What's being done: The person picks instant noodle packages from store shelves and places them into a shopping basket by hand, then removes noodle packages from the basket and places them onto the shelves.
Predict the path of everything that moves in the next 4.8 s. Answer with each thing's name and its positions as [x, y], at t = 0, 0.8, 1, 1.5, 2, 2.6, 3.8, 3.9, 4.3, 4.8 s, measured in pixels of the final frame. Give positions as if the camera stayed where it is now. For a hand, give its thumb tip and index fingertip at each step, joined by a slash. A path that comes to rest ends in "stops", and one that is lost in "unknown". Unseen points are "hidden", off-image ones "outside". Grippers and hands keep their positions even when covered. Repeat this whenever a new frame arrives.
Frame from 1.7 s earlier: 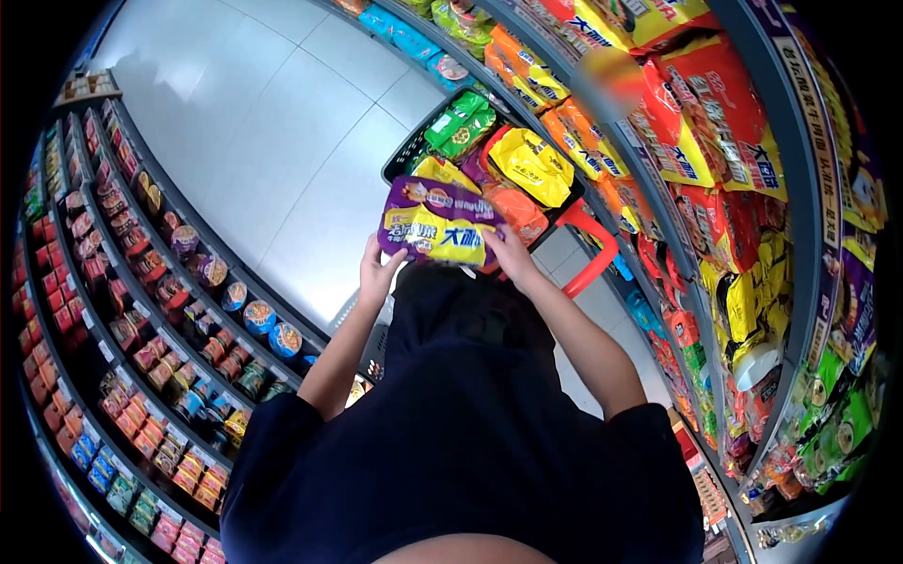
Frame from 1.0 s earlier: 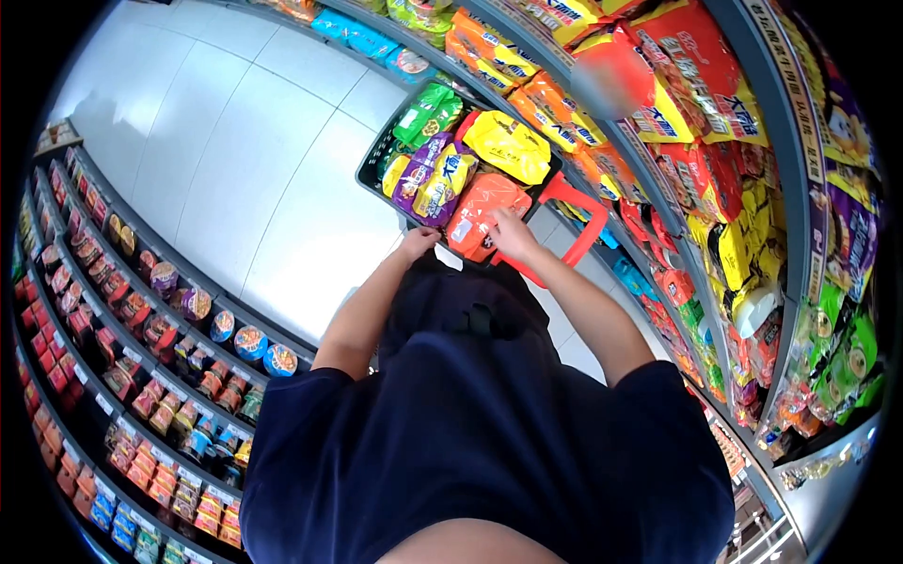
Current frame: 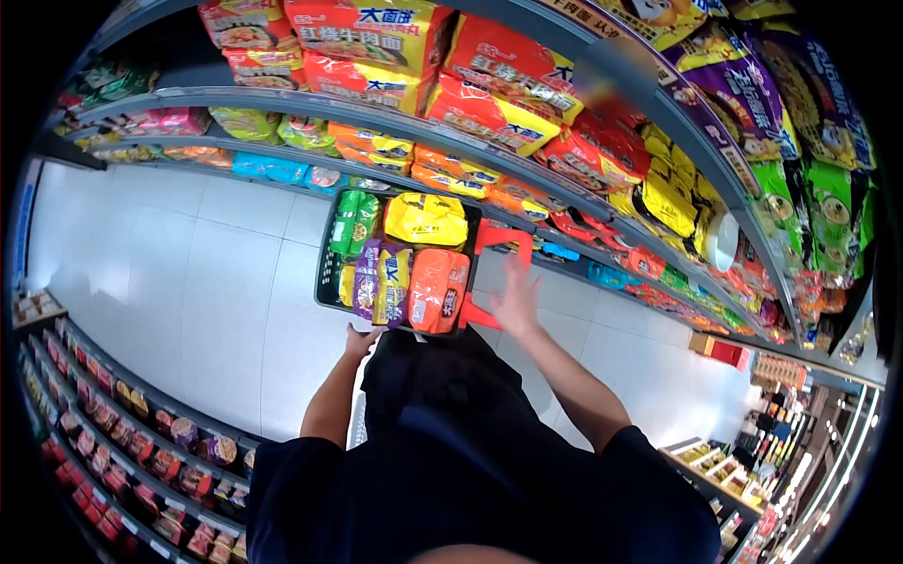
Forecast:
purple and yellow noodle multipack: [382, 282] [382, 282] [382, 282] [382, 282] [382, 282] [382, 282] [377, 275] [374, 278] [289, 242] [289, 242]
red braised beef noodle multipack: [514, 70] [528, 101] [530, 94] [522, 103] [395, 263] [280, 247] [329, 277] [330, 277] [254, 244] [254, 244]
black shopping basket with red handle: [399, 261] [399, 261] [399, 261] [399, 261] [399, 261] [399, 261] [399, 261] [399, 261] [399, 261] [376, 246]
left hand: [381, 330]/[349, 324] [408, 199]/[415, 185] [441, 98]/[436, 70] [403, 76]/[413, 69] [345, 264]/[344, 260] [266, 294]/[267, 294] [340, 312]/[337, 304] [344, 312]/[342, 304] [311, 333]/[308, 335] [307, 294]/[313, 293]
right hand: [497, 289]/[509, 259] [564, 153]/[596, 139] [570, 138]/[602, 122] [535, 188]/[570, 157] [437, 292]/[453, 274] [307, 231]/[301, 208] [349, 295]/[341, 275] [373, 294]/[366, 275] [510, 286]/[518, 277] [471, 277]/[469, 275]

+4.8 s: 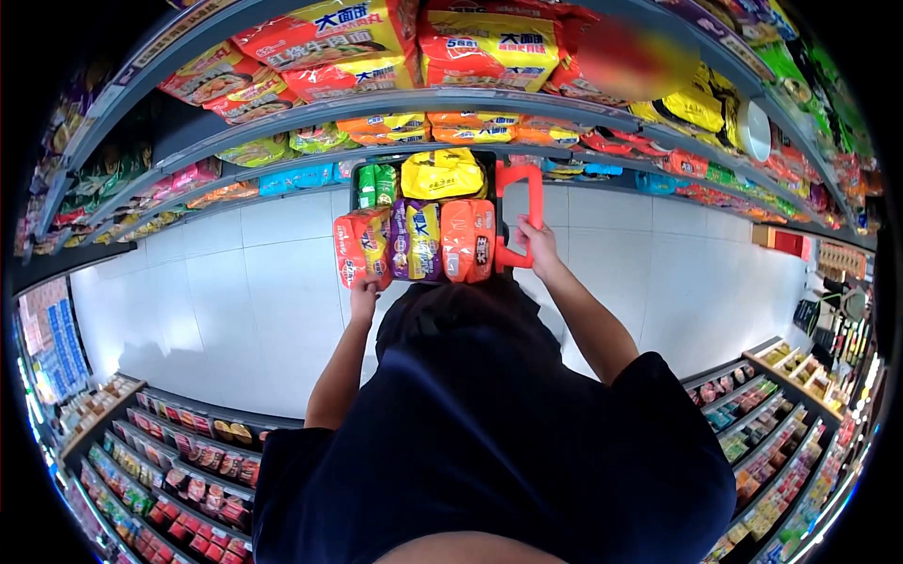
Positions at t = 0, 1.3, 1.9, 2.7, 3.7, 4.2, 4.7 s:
orange spicy beef noodle multipack: [384, 123] [384, 123] [382, 129] [269, 177] [291, 197] stops
black shopping basket with red handle: [423, 216] [360, 221] [360, 221] [360, 221] [360, 221] [363, 226] [346, 225]
left hand: [372, 281]/[377, 278] [360, 210]/[364, 205] [360, 148]/[337, 137] [246, 211]/[239, 206] [278, 217]/[268, 207] [382, 288]/[387, 281] [437, 268]/[416, 243]
right hand: [521, 220]/[519, 219] [416, 135]/[420, 108] [421, 120]/[435, 116] [296, 186]/[303, 179] [404, 181]/[398, 164] [437, 191]/[434, 166] [409, 194]/[408, 168]

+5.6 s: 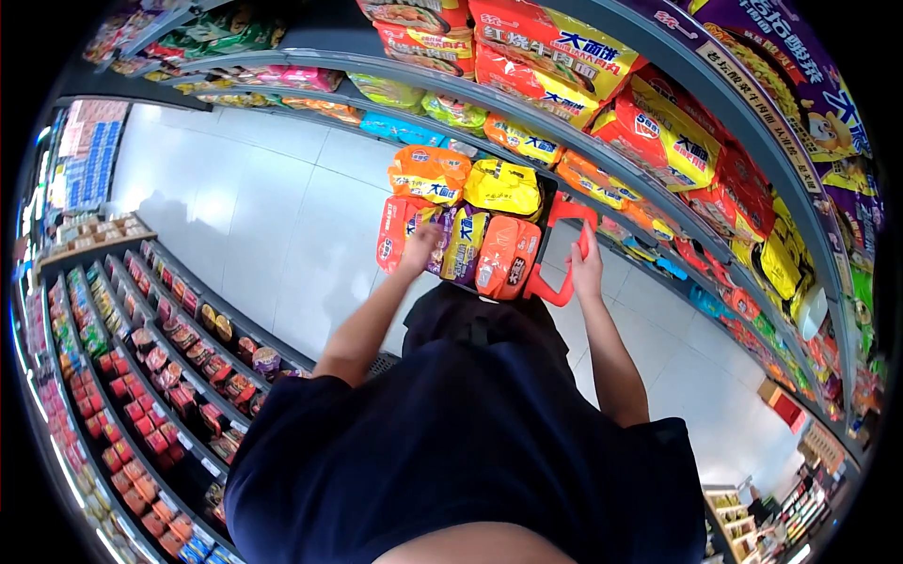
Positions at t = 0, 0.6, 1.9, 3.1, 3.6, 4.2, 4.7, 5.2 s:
orange spicy beef noodle multipack: [429, 173] [447, 169] [670, 362] [670, 362] [670, 362] [670, 362] [670, 362] [682, 369]
black shopping basket with red handle: [476, 226] [476, 225] [491, 268] [562, 336] [611, 330] [635, 327] [643, 328] [632, 329]
left hand: [435, 231]/[440, 229] [418, 167]/[409, 161] [507, 399]/[513, 371] [492, 363]/[494, 346] [572, 355]/[557, 343] [621, 334]/[607, 324] [649, 332]/[638, 323] [607, 269]/[606, 264]
right hand: [576, 247]/[589, 222] [558, 285]/[584, 265] [542, 363]/[548, 367] [505, 373]/[493, 379] [577, 375]/[565, 377] [615, 355]/[601, 357] [631, 351]/[620, 350] [682, 366]/[669, 374]

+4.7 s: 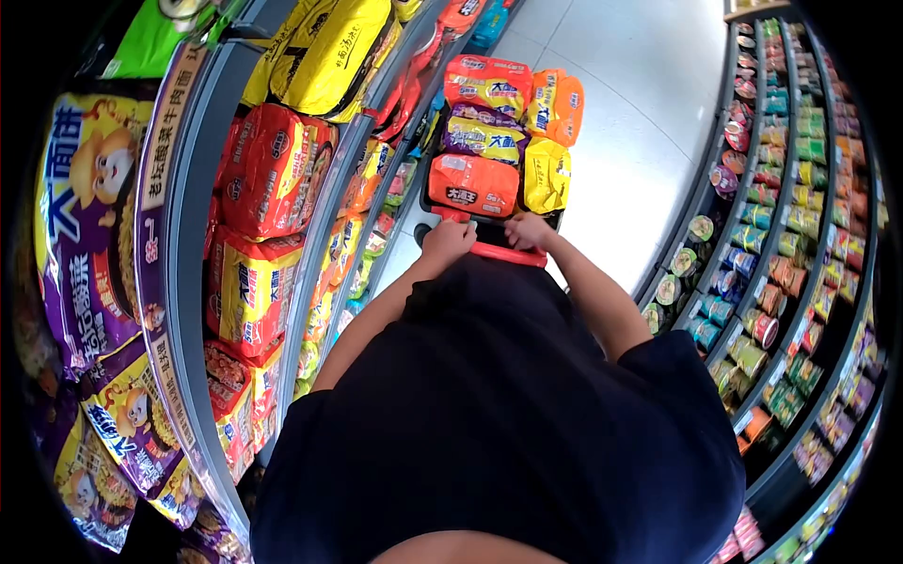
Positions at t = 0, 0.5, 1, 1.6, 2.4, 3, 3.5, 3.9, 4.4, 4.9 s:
orange spicy beef noodle multipack: [556, 107] [558, 98] [571, 97] [357, 293] [329, 392] [364, 365] [338, 336] [333, 332] [321, 315] [323, 310]
left hand: [472, 226]/[464, 235] [409, 270]/[405, 264] [402, 301]/[402, 298] [297, 345]/[319, 306] [336, 459]/[326, 430] [343, 412]/[352, 398] [309, 387]/[322, 376] [313, 388]/[321, 377] [287, 372]/[285, 366] [288, 361]/[291, 351]
right hand: [508, 223]/[506, 234] [549, 107]/[564, 119] [569, 99]/[575, 102] [379, 308]/[381, 298] [311, 390]/[321, 391] [339, 368]/[348, 353] [315, 336]/[329, 331] [313, 342]/[319, 334] [318, 318]/[313, 311] [319, 328]/[301, 315]

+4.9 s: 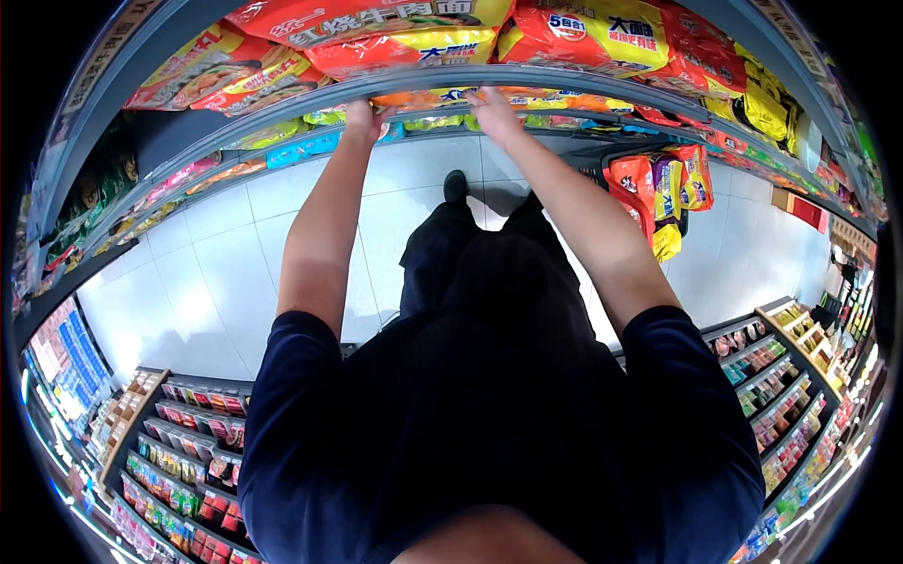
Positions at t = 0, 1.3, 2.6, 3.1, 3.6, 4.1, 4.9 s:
red braised beef noodle multipack: [693, 178] [693, 178] [756, 212] [736, 186] [697, 91] [688, 66] [638, 24]
orange spicy beef noodle multipack: [423, 99] [526, 94] stops
left hand: [366, 82]/[375, 81] [477, 185]/[475, 181] [556, 195]/[559, 185] [683, 165]/[661, 141] [617, 86]/[583, 40] [624, 77]/[606, 1] [607, 12]/outside
right hand: [473, 107]/[473, 77] [656, 265]/[656, 262] [768, 228]/[769, 219] [825, 202]/[815, 174] [772, 132]/[768, 103] [732, 105]/[741, 78] [701, 53]/[713, 25]

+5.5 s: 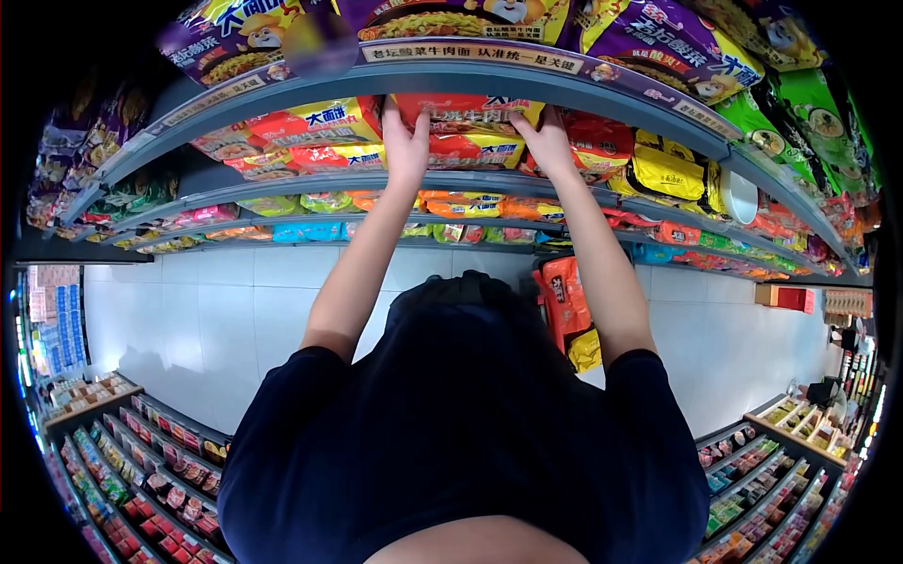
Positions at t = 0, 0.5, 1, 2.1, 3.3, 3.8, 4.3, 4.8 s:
left hand: [427, 114]/[396, 88] [439, 141]/[403, 110] [444, 161]/[405, 120] [244, 195]/[241, 189] [197, 168]/[192, 156] [205, 141]/[199, 138] [204, 158]/[205, 153] [338, 244]/[336, 265]
right hand: [508, 114]/[532, 94] [509, 113]/[536, 108] [521, 151]/[555, 131] [520, 196]/[513, 194] [239, 183]/[246, 140] [319, 247]/[325, 226] [443, 319]/[452, 311] [585, 342]/[590, 336]

